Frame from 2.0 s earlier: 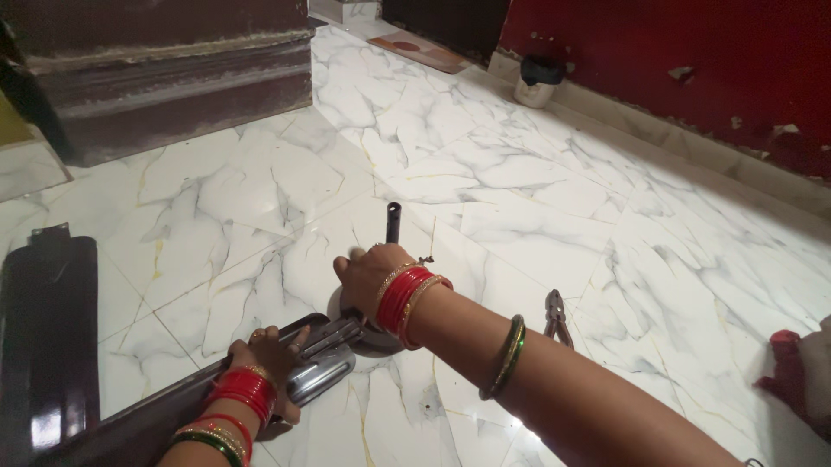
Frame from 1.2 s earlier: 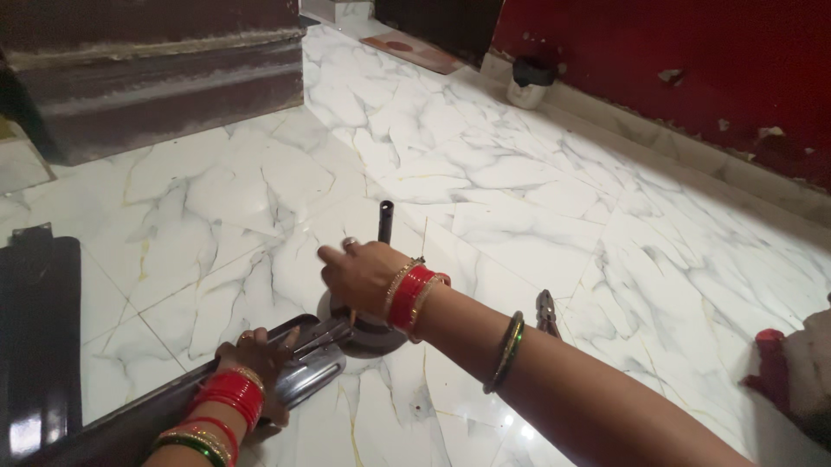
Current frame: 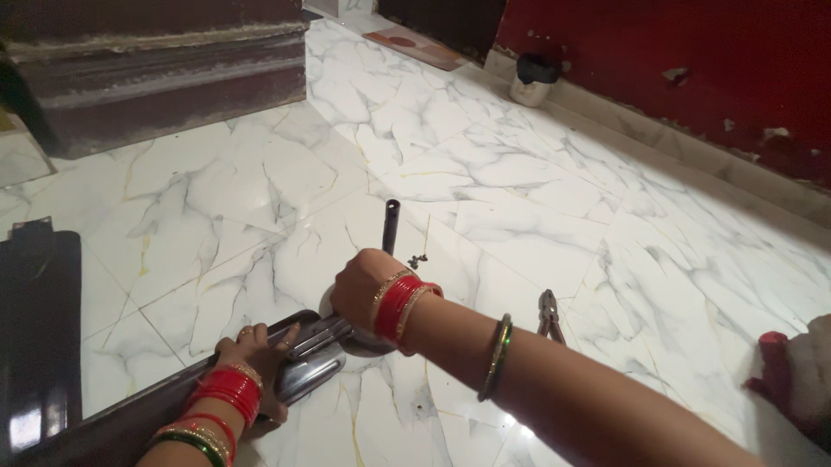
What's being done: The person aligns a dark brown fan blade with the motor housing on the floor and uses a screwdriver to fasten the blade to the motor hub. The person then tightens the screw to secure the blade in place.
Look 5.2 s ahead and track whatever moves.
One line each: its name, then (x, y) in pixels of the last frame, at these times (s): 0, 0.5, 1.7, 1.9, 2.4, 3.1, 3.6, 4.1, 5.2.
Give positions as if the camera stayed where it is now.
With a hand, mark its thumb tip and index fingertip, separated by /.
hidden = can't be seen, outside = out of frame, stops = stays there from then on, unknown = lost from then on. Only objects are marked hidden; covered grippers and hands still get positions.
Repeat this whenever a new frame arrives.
screwdriver with green handle and orange shaft: (363, 310) (371, 306) (358, 312) (353, 313) (363, 317) (351, 319) (347, 308) (351, 314) (391, 312)
dark brown fan blade: (173, 407) (174, 408) (177, 414) (175, 419) (176, 417) (173, 418) (177, 411) (177, 407) (180, 382)
left hand: (278, 424)/(291, 325) (277, 427)/(291, 327) (277, 434)/(289, 331) (276, 433)/(287, 330) (267, 428)/(291, 332) (274, 428)/(290, 332) (278, 423)/(292, 329) (274, 425)/(289, 329) (264, 411)/(295, 319)
right hand: (384, 323)/(379, 312) (393, 297)/(386, 282) (385, 297)/(391, 292) (378, 294)/(387, 290) (381, 296)/(389, 285) (365, 304)/(376, 295) (345, 287)/(355, 278) (356, 297)/(347, 275) (417, 311)/(417, 304)

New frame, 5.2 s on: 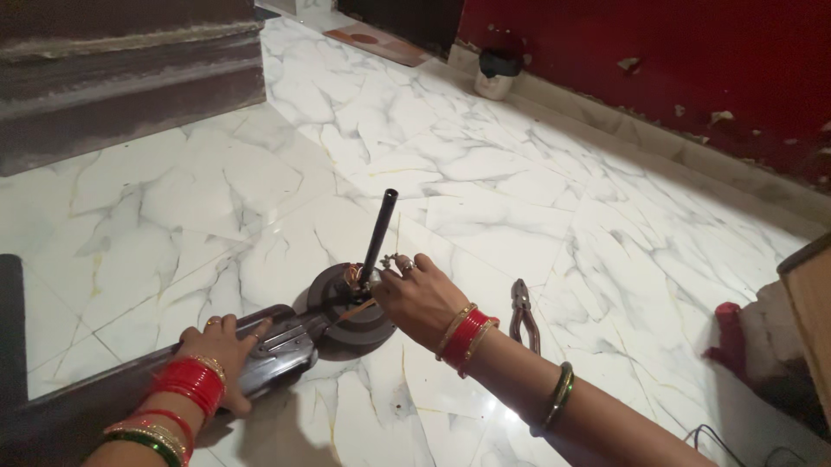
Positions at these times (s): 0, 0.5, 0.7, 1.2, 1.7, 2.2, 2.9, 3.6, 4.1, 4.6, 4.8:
screwdriver with green handle and orange shaft: (362, 305) (354, 320) (350, 323) (345, 332) (340, 323) (334, 313) (337, 316) (333, 317) (369, 308) (452, 313) (451, 316)
dark brown fan blade: (145, 392) (144, 390) (143, 392) (135, 401) (134, 403) (133, 407) (139, 418) (142, 420) (148, 416) (153, 407) (151, 410)
left hand: (239, 415)/(266, 319) (237, 418)/(263, 324) (239, 417)/(261, 327) (236, 422)/(262, 321) (228, 410)/(261, 323) (238, 419)/(261, 324) (243, 427)/(259, 337) (224, 413)/(263, 334) (246, 426)/(259, 327) (250, 428)/(263, 327) (251, 434)/(263, 329)
right hand: (389, 302)/(388, 296) (381, 321)/(392, 321) (366, 322)/(386, 322) (375, 335)/(392, 334) (342, 320)/(360, 305) (364, 299)/(376, 295) (358, 294)/(372, 290) (363, 297)/(373, 293) (393, 301)/(409, 294) (474, 324)/(486, 326) (475, 329)/(484, 333)

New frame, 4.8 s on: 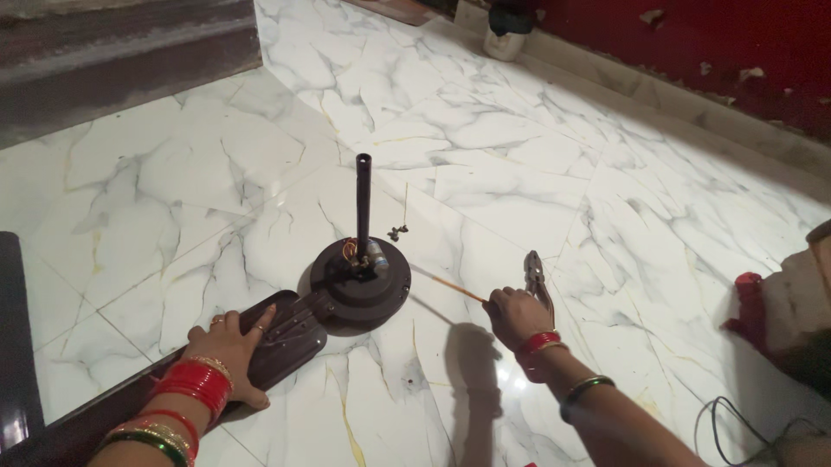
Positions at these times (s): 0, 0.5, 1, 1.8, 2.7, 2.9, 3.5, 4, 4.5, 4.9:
screwdriver with green handle and orange shaft: (462, 291) (436, 288) (438, 309) stops
dark brown fan blade: (158, 389) (153, 394) (176, 383) (171, 392) (169, 390) (167, 389) (184, 414) (176, 424) (166, 429) (159, 428)
small dark screw: hidden hidden hidden hidden (419, 273) (420, 279) (413, 293) (405, 307) (348, 301) hidden
left hand: (261, 411)/(268, 306) (267, 409)/(267, 305) (268, 400)/(266, 306) (270, 402)/(269, 310) (271, 408)/(268, 312) (267, 414)/(265, 311) (275, 422)/(271, 318) (285, 428)/(266, 317) (277, 429)/(254, 315) (270, 425)/(253, 315)
right hand: (486, 303)/(494, 307) (465, 312)/(466, 305) (435, 264)/(428, 253) (413, 257)/(397, 243) (413, 282)/(419, 277) (411, 288)/(420, 285) (444, 315)/(446, 308) (413, 306)/(406, 308) (362, 311)/(354, 308) (330, 298)/(322, 293)

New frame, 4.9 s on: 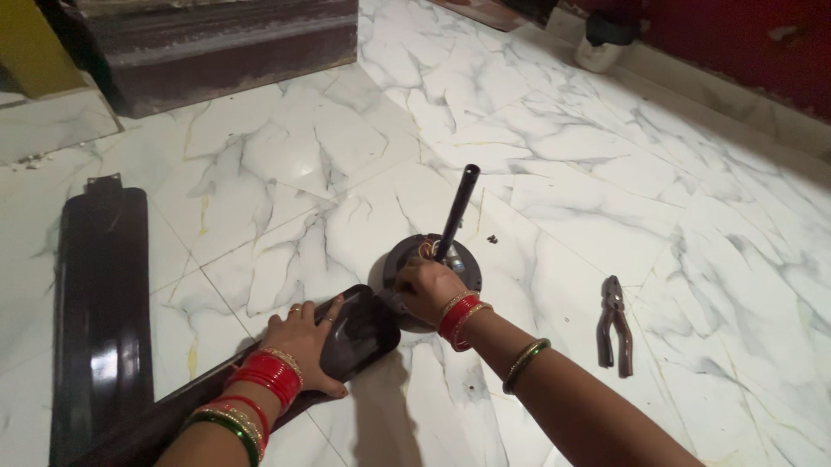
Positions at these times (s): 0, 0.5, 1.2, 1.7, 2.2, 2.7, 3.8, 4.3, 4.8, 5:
right hand: (406, 292)/(399, 286) (397, 283)/(391, 277) (395, 274)/(391, 272) (423, 292)/(419, 287) (410, 285)/(406, 277) (401, 287)/(395, 286) (390, 286)/(395, 286) (392, 298)/(394, 280) (395, 289)/(389, 286) (403, 299)/(386, 291)

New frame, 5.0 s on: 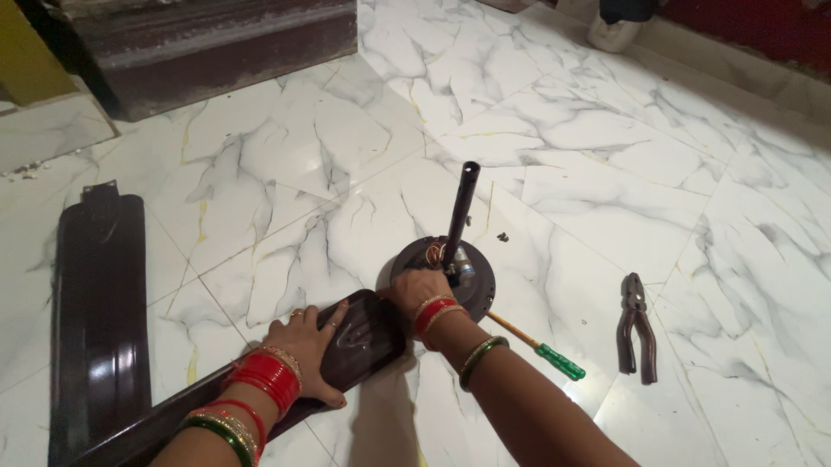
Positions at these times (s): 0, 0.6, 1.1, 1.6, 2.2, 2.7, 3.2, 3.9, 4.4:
right hand: (407, 305)/(389, 297) (388, 308)/(390, 291) (395, 294)/(394, 291) (388, 298)/(402, 285) (394, 292)/(401, 292) (395, 296)/(398, 293) (391, 296)/(400, 292) (513, 328)/(517, 308) (550, 336)/(554, 326)

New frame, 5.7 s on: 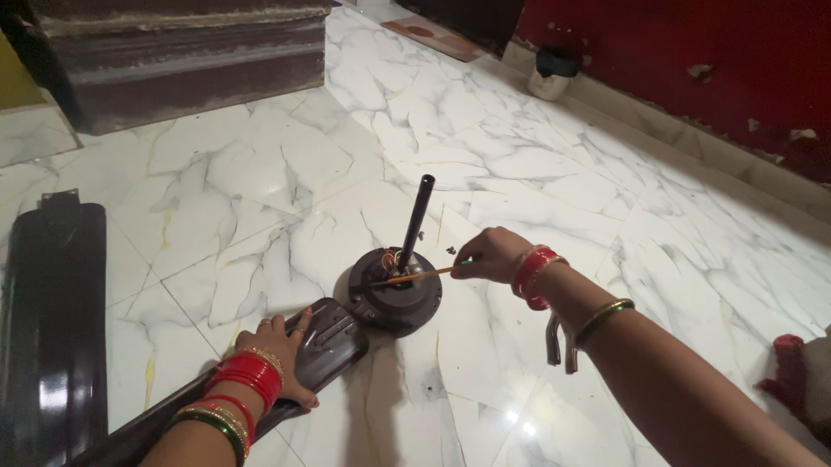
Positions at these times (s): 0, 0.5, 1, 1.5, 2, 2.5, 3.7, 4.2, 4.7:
screwdriver with green handle and orange shaft: (430, 274) (409, 282) (412, 279) (409, 275) (389, 265) (369, 276) (383, 274) stops
dark brown fan blade: (227, 394) (228, 395) (229, 394) (232, 392) (234, 392) (233, 393) (262, 388) (301, 377) (301, 377)
left hand: (312, 414)/(304, 309) (309, 412)/(302, 309) (312, 411)/(304, 308) (312, 410)/(305, 309) (310, 413)/(304, 310) (308, 412)/(315, 330) (316, 411)/(307, 315) (355, 313)/(332, 270) (359, 256)/(356, 263)
right hand: (457, 274)/(459, 268) (433, 276)/(442, 273) (437, 272)/(442, 269) (424, 272)/(442, 271) (407, 248)/(408, 246) (379, 266)/(393, 256) (368, 250)/(367, 247) (351, 252)/(356, 249) (360, 245)/(354, 212)

